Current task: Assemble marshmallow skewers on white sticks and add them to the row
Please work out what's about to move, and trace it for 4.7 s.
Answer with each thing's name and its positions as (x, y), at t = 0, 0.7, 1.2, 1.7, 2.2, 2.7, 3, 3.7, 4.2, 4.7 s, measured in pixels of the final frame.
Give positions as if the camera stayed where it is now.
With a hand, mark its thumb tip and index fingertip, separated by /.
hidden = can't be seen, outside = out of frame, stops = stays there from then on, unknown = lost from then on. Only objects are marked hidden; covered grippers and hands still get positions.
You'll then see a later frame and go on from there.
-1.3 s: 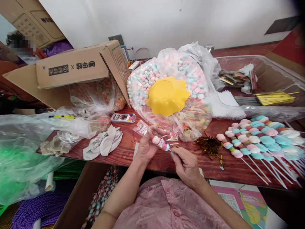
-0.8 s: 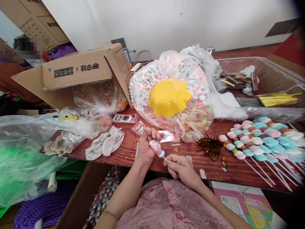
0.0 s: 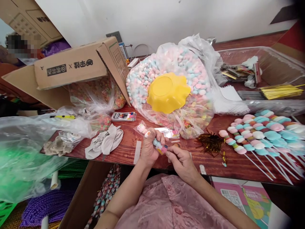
pastel marshmallow skewer: (157, 144) (168, 139) (167, 150) (170, 152) (162, 169) (165, 167) (167, 165) (171, 162) (176, 166) (170, 167)
clear printed candy wrapper: (152, 139) (166, 137) (165, 154) (171, 157) (159, 172) (162, 170) (164, 170) (169, 168) (171, 171) (165, 173)
gold twist tie: hidden hidden hidden hidden hidden hidden hidden hidden (188, 157) (181, 157)
left hand: (156, 130)/(155, 139) (168, 155)/(172, 146) (170, 141)/(170, 147) (169, 145)/(175, 150) (176, 161)/(171, 170) (168, 157)/(169, 161) (176, 158)/(174, 159) (180, 151)/(178, 156) (190, 158)/(188, 162) (180, 156)/(180, 161)
right hand: (167, 152)/(167, 159) (186, 145)/(182, 148) (180, 140)/(179, 133) (173, 143)/(168, 143) (180, 160)/(170, 159) (174, 154)/(180, 162) (180, 154)/(185, 162) (205, 161)/(205, 167) (192, 159)/(187, 161) (182, 162)/(184, 162)

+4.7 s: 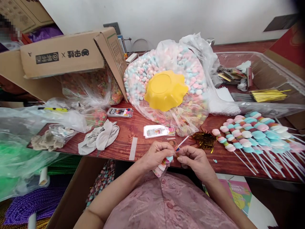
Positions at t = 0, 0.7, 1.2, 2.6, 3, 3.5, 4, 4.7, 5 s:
pastel marshmallow skewer: (165, 162) (168, 163) (168, 159) (161, 167) (173, 150) (153, 156) hidden hidden hidden
clear printed candy wrapper: (161, 168) (166, 167) (165, 164) (157, 166) (174, 152) (153, 157) hidden hidden hidden
gold twist tie: (176, 153) (172, 147) (178, 153) (174, 174) (172, 138) (154, 151) hidden hidden hidden
left hand: (176, 152)/(175, 156) (178, 151)/(177, 157) (174, 148)/(173, 157) (168, 171)/(166, 172) (180, 177)/(175, 177) (160, 163)/(162, 150) unknown
right hand: (177, 157)/(178, 157) (180, 152)/(171, 147) (182, 154)/(183, 149) (177, 174)/(175, 176) (178, 144)/(178, 150) (159, 154)/(155, 158) (174, 155)/(170, 159) (233, 154)/(234, 152) (241, 154)/(240, 152)

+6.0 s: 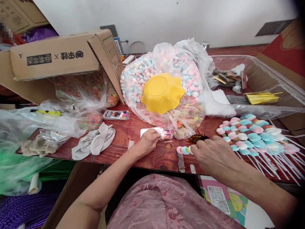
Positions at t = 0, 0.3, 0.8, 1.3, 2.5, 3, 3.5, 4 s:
pastel marshmallow skewer: (189, 150) (185, 148) (185, 140) (177, 143) (173, 141) (166, 147) (164, 150) (164, 148)
clear printed candy wrapper: (160, 134) (160, 133) (159, 133) (160, 133) (164, 139) (164, 148) (167, 149) (166, 150)
left hand: (160, 138)/(161, 140) (159, 136)/(160, 138) (160, 137)/(160, 138) (160, 138)/(161, 138) (170, 149)/(169, 141) (162, 148)/(162, 146) (168, 152)/(165, 147) (172, 155)/(173, 142)
right hand: (203, 153)/(200, 157) (198, 150)/(194, 154) (200, 147)/(198, 148) (192, 147)/(190, 149) (189, 146)/(184, 145) (178, 150)/(178, 156) (178, 148)/(175, 152) (178, 147)/(178, 152)

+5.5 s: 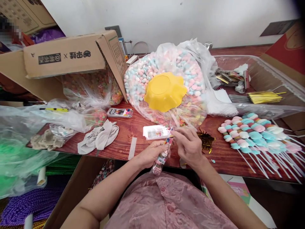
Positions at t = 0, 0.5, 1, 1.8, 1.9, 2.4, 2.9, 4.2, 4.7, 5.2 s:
pastel marshmallow skewer: (161, 160) (158, 164) (155, 168) (161, 155) (161, 156) (164, 162) (162, 157) (159, 167) (156, 176) (164, 156)
clear printed candy wrapper: (159, 163) (156, 166) (153, 169) (159, 157) (158, 159) (160, 166) (159, 161) (154, 167) (152, 173) (164, 152)
gold twist tie: hidden hidden hidden hidden hidden (177, 152) (177, 144) (172, 157) (171, 183) (168, 162)
left hand: (173, 145)/(169, 153) (172, 158)/(170, 162) (171, 166)/(166, 171) (170, 146)/(169, 149) (170, 148)/(170, 150) (175, 154)/(175, 157) (171, 148)/(171, 151) (177, 168)/(170, 171) (170, 191)/(170, 183) (169, 156)/(166, 160)
right hand: (177, 141)/(169, 138) (175, 154)/(178, 161) (173, 162)/(171, 165) (191, 159)/(187, 163) (190, 157)/(186, 160) (177, 155)/(176, 158) (185, 154)/(180, 154) (181, 166)/(177, 171) (176, 184)/(168, 184) (173, 150)/(174, 156)

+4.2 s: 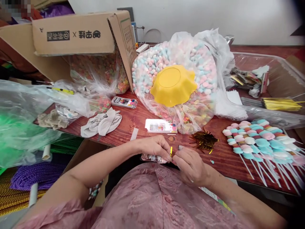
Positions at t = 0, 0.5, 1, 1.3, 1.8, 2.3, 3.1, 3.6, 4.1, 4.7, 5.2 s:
pastel marshmallow skewer: (157, 158) (154, 167) (164, 149) (170, 138) (156, 142) hidden hidden hidden hidden hidden hidden
clear printed candy wrapper: (152, 158) (150, 163) (164, 145) (173, 134) (155, 143) hidden hidden hidden hidden hidden hidden
gold twist tie: (171, 151) (168, 175) (167, 155) (166, 143) (164, 142) hidden hidden hidden hidden hidden hidden
pastel marshmallow skewer: hidden hidden hidden hidden hidden hidden hidden hidden hidden (200, 149) (195, 132)
left hand: (175, 162)/(168, 164) (165, 182)/(166, 175) (169, 149)/(166, 153) (170, 140)/(172, 143) (158, 145)/(162, 143) (119, 156)/(122, 150) (161, 125)/(163, 126) (161, 128)/(163, 129) stops
right hand: (179, 161)/(174, 165) (172, 177)/(164, 175) (174, 145)/(173, 151) (166, 144)/(168, 152) (162, 143)/(164, 147) (162, 153)/(162, 159) (301, 155)/outside (280, 147)/(273, 152) unknown

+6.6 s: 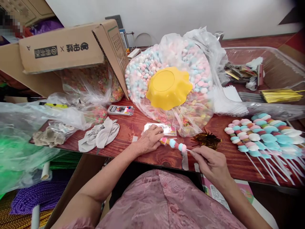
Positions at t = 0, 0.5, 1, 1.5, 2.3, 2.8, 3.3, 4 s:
pastel marshmallow skewer: (173, 144) (170, 149) (169, 151) (168, 155) (164, 138) (156, 140) stops
clear printed candy wrapper: (161, 139) (162, 148) (160, 148) (164, 155) (146, 130) (143, 127) (148, 130) (143, 130)
left hand: (161, 141)/(165, 138) (166, 149)/(163, 146) (165, 150)/(165, 149) (169, 160)/(170, 157) (151, 120)/(155, 126) (155, 126)/(150, 133) (158, 125)/(155, 132) (146, 128)/(155, 133)
right hand: (194, 153)/(191, 154) (194, 157)/(190, 159) (191, 155)/(191, 162) (189, 152)/(189, 158) (184, 154)/(181, 155) (172, 156)/(171, 162) (175, 159)/(169, 157) (169, 156)/(167, 159)

